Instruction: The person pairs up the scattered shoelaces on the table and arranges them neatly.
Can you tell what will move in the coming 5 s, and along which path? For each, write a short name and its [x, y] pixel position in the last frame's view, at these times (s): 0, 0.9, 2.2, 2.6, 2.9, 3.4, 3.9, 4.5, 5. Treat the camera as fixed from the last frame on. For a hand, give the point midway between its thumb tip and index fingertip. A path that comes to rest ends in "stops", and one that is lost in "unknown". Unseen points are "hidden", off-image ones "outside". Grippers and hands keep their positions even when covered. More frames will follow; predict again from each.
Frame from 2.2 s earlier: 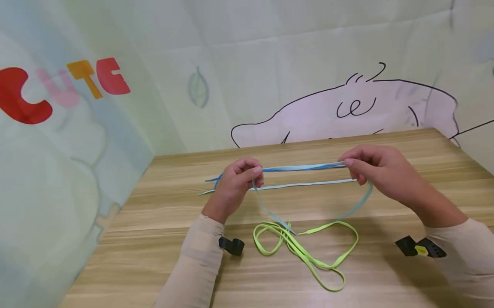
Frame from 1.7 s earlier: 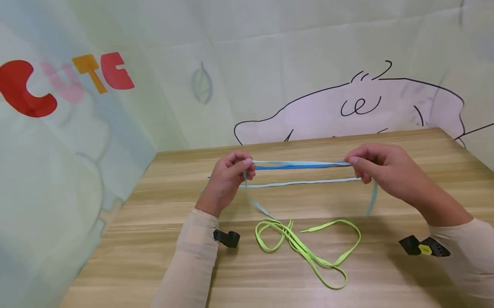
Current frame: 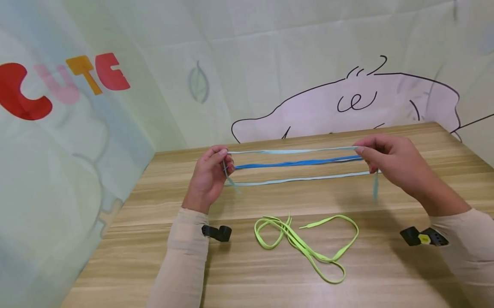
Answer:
light blue shoelace: [293, 151] [294, 152] [300, 160] [301, 165] [302, 172] [302, 177] [303, 178] [303, 180] [303, 182]
left hand: [219, 150] [212, 153] [214, 159] [216, 162] [219, 162] [221, 169] [221, 181] [214, 181] [211, 182]
right hand: [345, 150] [353, 145] [364, 149] [368, 155] [370, 158] [368, 161] [373, 170] [375, 168] [380, 170]

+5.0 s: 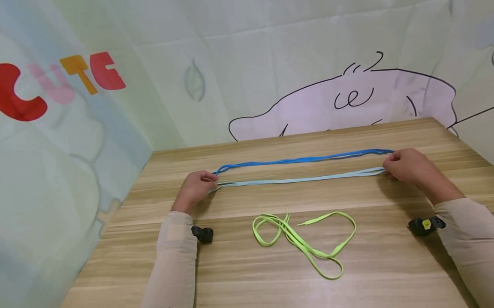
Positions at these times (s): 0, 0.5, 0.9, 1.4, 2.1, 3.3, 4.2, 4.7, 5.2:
neon green shoelace: [336, 252] [336, 252] [336, 252] [336, 252] [336, 252] [338, 252] [336, 251] [334, 247] [331, 241]
left hand: [208, 181] [209, 175] [216, 177] [229, 183] [247, 195] [270, 206] [289, 205] [290, 209] [282, 201]
right hand: [377, 166] [381, 165] [368, 164] [348, 173] [319, 197] [320, 217] [306, 205] [301, 201] [304, 196]

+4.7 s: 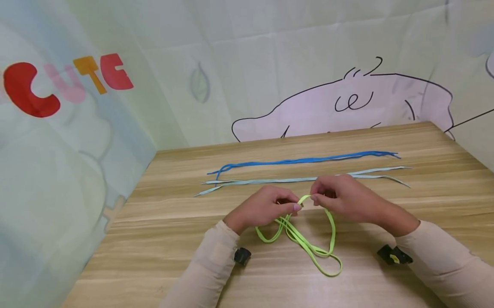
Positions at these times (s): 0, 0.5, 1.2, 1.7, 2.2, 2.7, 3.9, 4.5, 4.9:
neon green shoelace: [333, 244] [331, 238] [331, 219] [340, 195] [354, 176] [350, 160] [324, 156] [321, 153] [317, 156]
left hand: [291, 206] [283, 198] [270, 188] [259, 181] [253, 176] [244, 173] [224, 167] [222, 168] [218, 171]
right hand: [302, 198] [304, 194] [314, 190] [324, 181] [334, 171] [341, 163] [357, 148] [363, 144] [363, 144]

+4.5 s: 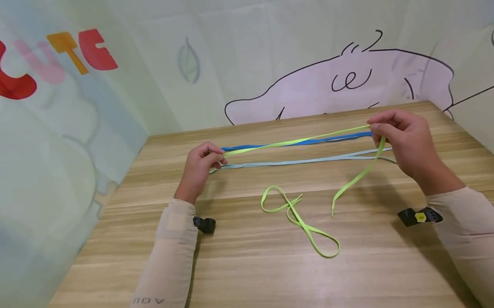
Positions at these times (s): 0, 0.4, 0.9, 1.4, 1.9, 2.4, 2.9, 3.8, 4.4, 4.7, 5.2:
neon green shoelace: [316, 137] [312, 140] [306, 146] [303, 151] [303, 160] [302, 171] [303, 178] [304, 186] stops
left hand: [214, 153] [210, 157] [205, 167] [199, 170] [196, 178] [194, 183] [192, 186] [186, 191] [184, 194] [185, 192] [186, 183]
right hand: [359, 126] [360, 126] [362, 125] [366, 130] [366, 141] [365, 154] [374, 162] [379, 177] [378, 176] [379, 172] [378, 164]

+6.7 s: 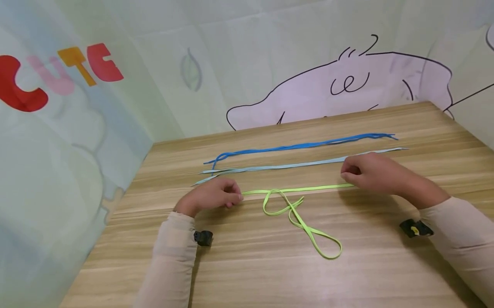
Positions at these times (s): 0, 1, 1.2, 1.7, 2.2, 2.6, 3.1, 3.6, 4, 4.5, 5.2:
neon green shoelace: [306, 228] [306, 228] [306, 228] [308, 230] [311, 229] [314, 230] [313, 223] [309, 212] [303, 202] [299, 191] [292, 188]
left hand: [232, 198] [253, 206] [255, 208] [254, 208] [250, 204] [247, 196] [247, 189] [242, 178] [233, 172] [226, 168] [221, 168]
right hand: [332, 177] [309, 205] [310, 208] [304, 224] [311, 226] [316, 227] [312, 218] [313, 198] [316, 187] [328, 168] [344, 159]

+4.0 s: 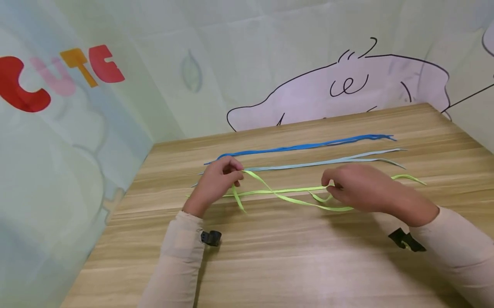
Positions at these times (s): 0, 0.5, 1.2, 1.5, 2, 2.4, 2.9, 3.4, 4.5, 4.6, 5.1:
neon green shoelace: [303, 203] [299, 191] [292, 188] [292, 183] [294, 174] [294, 176] [297, 164] [299, 172] [296, 179] [295, 182] [295, 186]
left hand: [234, 173] [227, 169] [222, 169] [221, 169] [216, 168] [213, 168] [211, 169] [207, 170] [198, 180] [198, 183] [198, 187]
right hand: [316, 188] [328, 169] [343, 160] [344, 158] [352, 155] [361, 158] [361, 158] [371, 171] [374, 177] stops

